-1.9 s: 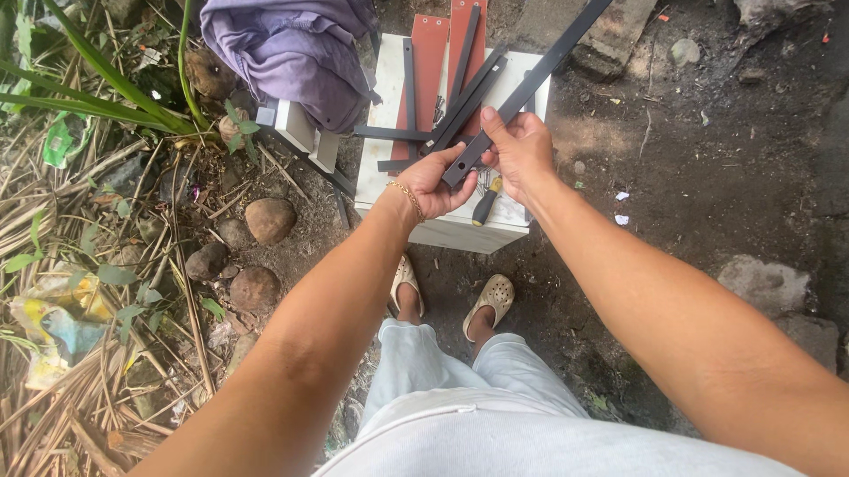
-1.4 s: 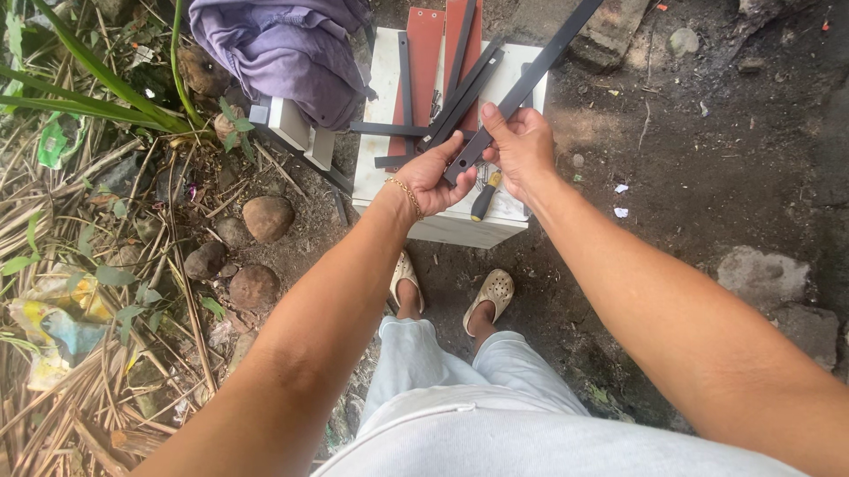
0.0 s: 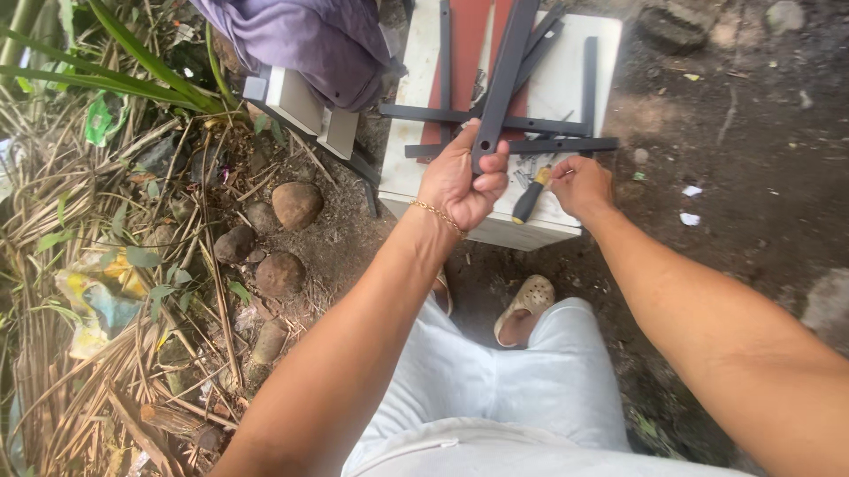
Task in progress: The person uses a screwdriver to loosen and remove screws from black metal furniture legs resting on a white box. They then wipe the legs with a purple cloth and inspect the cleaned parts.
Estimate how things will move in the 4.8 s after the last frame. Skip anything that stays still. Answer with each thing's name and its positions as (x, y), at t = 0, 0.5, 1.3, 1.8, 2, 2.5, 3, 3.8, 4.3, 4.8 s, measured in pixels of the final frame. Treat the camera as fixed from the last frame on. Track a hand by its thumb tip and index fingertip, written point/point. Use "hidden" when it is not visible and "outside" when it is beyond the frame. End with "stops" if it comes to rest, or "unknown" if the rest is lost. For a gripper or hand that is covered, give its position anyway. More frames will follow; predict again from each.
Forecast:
long black metal furniture leg: (512, 46) (524, 56) (552, 52) (562, 49) (570, 52) (569, 48) (583, 80) (609, 86) (607, 77) (618, 83)
small silver bolt: hidden hidden (525, 162) (490, 206) (493, 208) (513, 203) (533, 204) (537, 197) stops
left hand: (475, 117)/(491, 132) (491, 96)/(518, 109) (480, 158)/(499, 172) (486, 159)/(502, 176) (490, 160)/(505, 179) (497, 163)/(515, 174) (510, 182)/(531, 186) (513, 177)/(525, 175) (513, 177)/(530, 179) (517, 172)/(536, 184)
right hand: (553, 183)/(556, 179) (522, 174)/(527, 171) (537, 181)/(539, 165) (496, 215)/(497, 196) (502, 214)/(500, 195) (523, 201)/(528, 181) (539, 153)/(539, 165) (554, 150)/(548, 157) (551, 150)/(545, 154) (559, 149)/(550, 153)

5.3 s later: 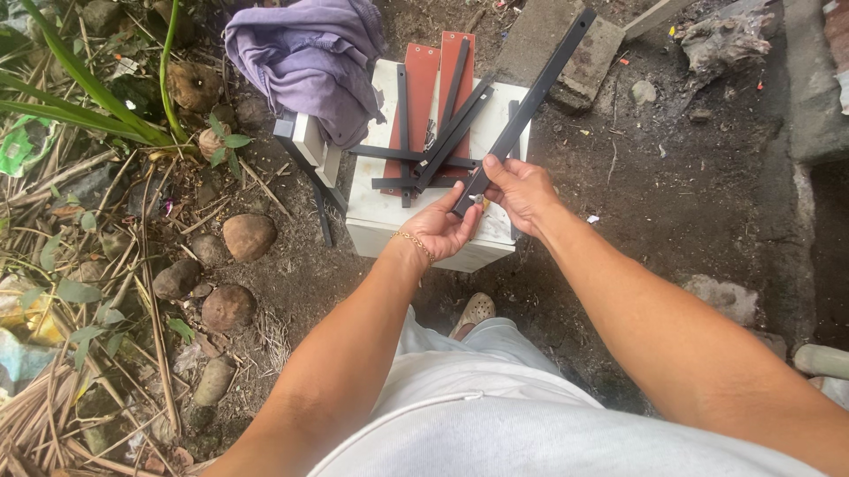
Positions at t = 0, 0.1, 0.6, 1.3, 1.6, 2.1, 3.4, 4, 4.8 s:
right hand: (487, 160)/(482, 166) (486, 158)/(481, 165) (491, 155)/(483, 163) (472, 205)/(470, 194) (468, 196)/(469, 187) (470, 201)/(474, 195) (479, 193)/(478, 182) (477, 195)/(477, 182) (473, 201)/(479, 191)

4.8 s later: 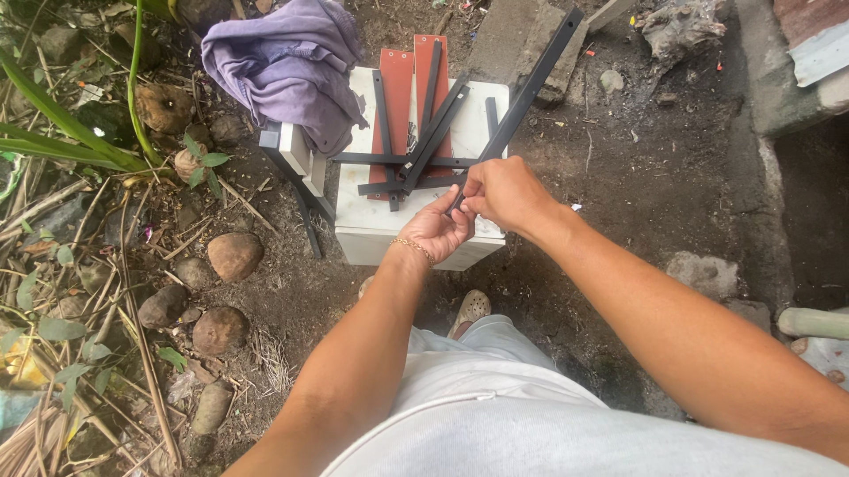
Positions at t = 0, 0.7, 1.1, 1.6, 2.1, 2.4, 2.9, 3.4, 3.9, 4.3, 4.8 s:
long black metal furniture leg: (517, 110) (503, 108) (505, 107) (511, 110) (502, 106) (506, 106) (500, 104) (491, 101) (481, 101) (487, 101) (491, 109)
right hand: (466, 204)/(471, 194) (464, 199)/(476, 192) (456, 188)/(477, 189) (477, 168)/(469, 165) (473, 167)/(465, 162) (476, 166)/(467, 162) (475, 167)/(465, 162) (462, 204)/(459, 187) (450, 188)/(470, 184) (449, 187)/(468, 186) (459, 181)/(480, 186)

